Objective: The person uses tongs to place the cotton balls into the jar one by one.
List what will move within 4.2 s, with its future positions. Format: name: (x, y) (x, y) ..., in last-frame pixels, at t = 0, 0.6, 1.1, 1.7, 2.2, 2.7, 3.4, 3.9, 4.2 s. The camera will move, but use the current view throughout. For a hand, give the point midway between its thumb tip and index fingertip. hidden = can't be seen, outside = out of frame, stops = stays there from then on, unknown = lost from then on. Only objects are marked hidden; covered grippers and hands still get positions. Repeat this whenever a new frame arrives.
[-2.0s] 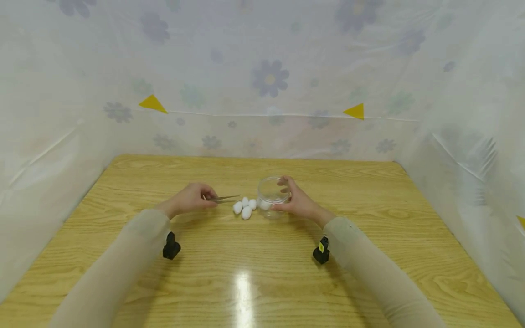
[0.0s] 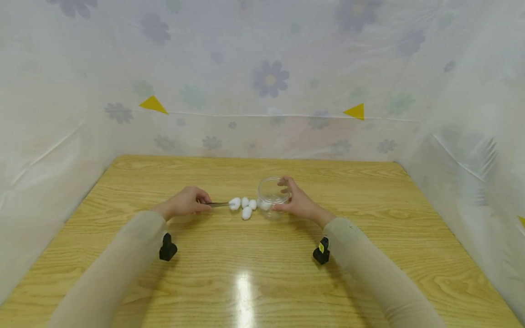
metal tweezers: (217, 204) (219, 199) (223, 196) (226, 193) (228, 188) (237, 184) (248, 182) (254, 183) (256, 183)
white cotton ball: (235, 204) (238, 198) (241, 194) (243, 190) (246, 186) (254, 181) (265, 179) (271, 180) (273, 181)
left hand: (214, 209) (216, 204) (219, 201) (222, 198) (223, 194) (233, 189) (244, 187) (250, 188) (252, 189)

